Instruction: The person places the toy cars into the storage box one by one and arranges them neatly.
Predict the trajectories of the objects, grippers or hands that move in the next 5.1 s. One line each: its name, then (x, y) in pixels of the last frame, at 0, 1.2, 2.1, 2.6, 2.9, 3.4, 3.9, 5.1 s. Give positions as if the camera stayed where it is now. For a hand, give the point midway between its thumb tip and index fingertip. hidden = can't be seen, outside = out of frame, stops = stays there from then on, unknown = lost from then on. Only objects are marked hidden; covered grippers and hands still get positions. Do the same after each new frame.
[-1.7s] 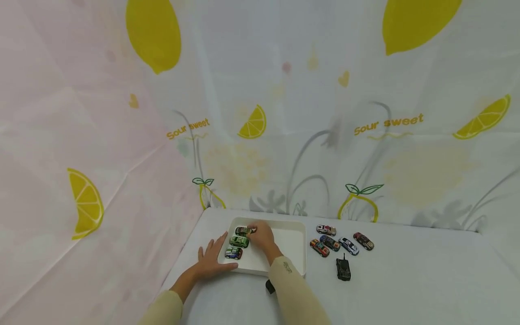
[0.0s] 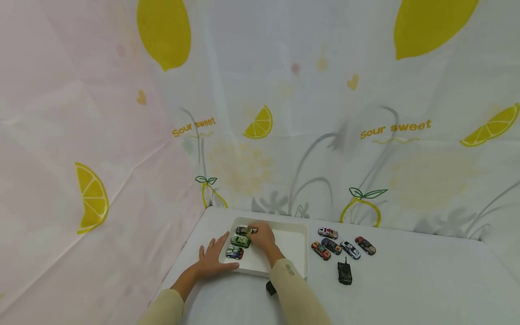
right hand: (243, 232) (254, 222) (333, 220) (359, 225) (364, 228) (367, 237) (364, 244) (341, 261)

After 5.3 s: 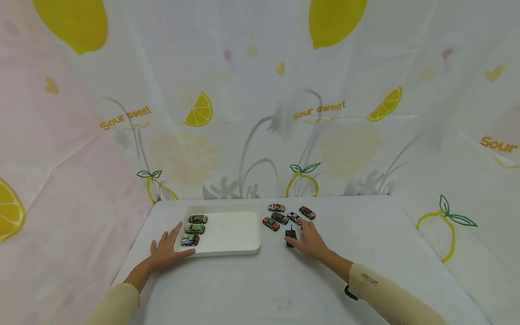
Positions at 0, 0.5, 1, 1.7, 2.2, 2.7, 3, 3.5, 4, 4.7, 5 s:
dark green toy tank: (291, 237) (289, 235) (285, 231) (263, 218) (236, 223) (220, 233) (217, 236) stops
right hand: (287, 231) (283, 236) (279, 234) (254, 222) (228, 228) (212, 237) (208, 240) (211, 240) (210, 240) (214, 231) (224, 218)

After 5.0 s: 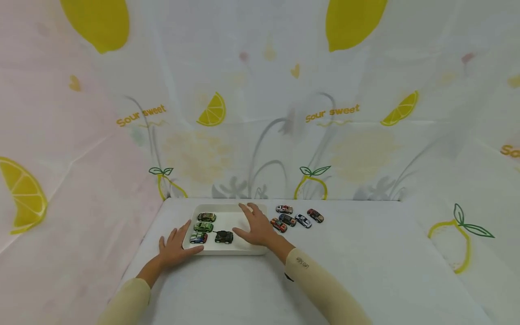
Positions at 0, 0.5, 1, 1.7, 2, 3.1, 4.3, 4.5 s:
dark blue and orange toy car: (287, 219) (287, 219) (287, 219) (287, 219) (287, 219) (286, 218) (276, 206) (270, 206)
right hand: (232, 217) (266, 208) (295, 204) (297, 209) (288, 215) (280, 218) (270, 207) (263, 206)

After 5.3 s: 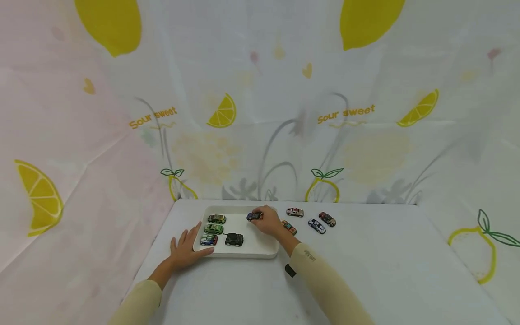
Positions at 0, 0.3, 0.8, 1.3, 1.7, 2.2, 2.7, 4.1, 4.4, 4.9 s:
dark blue and orange toy car: (255, 216) (248, 219) (240, 224) (238, 227) stops
right hand: (247, 217) (240, 221) (232, 225) (234, 227) (234, 228) (234, 227) (234, 228) (265, 210) (273, 212) (287, 219)

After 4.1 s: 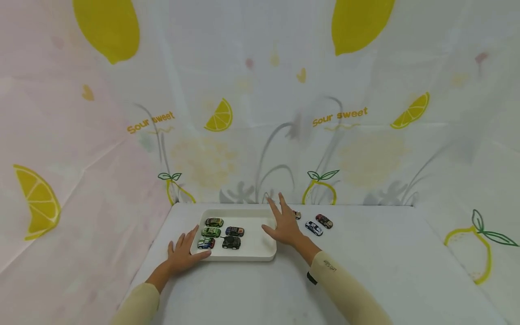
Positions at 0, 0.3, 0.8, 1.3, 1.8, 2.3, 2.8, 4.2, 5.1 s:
white and blue toy car: (314, 228) (314, 228) (313, 229) (313, 230) (313, 230) (308, 237) (305, 233) (287, 208) (257, 208)
right hand: (261, 212) (270, 214) (283, 221) (296, 229) (309, 231) (300, 241) (301, 236) (282, 211) (252, 211)

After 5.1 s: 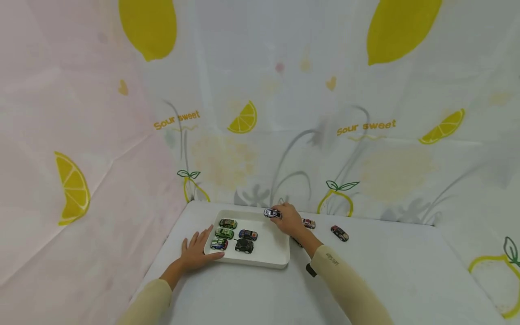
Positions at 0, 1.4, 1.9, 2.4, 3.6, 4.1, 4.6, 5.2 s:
white and blue toy car: (272, 213) (256, 220) (247, 223) (246, 223) (248, 222) (251, 223) stops
right hand: (267, 215) (252, 222) (254, 223) (243, 224) (242, 227) (250, 225) (250, 223) (250, 218)

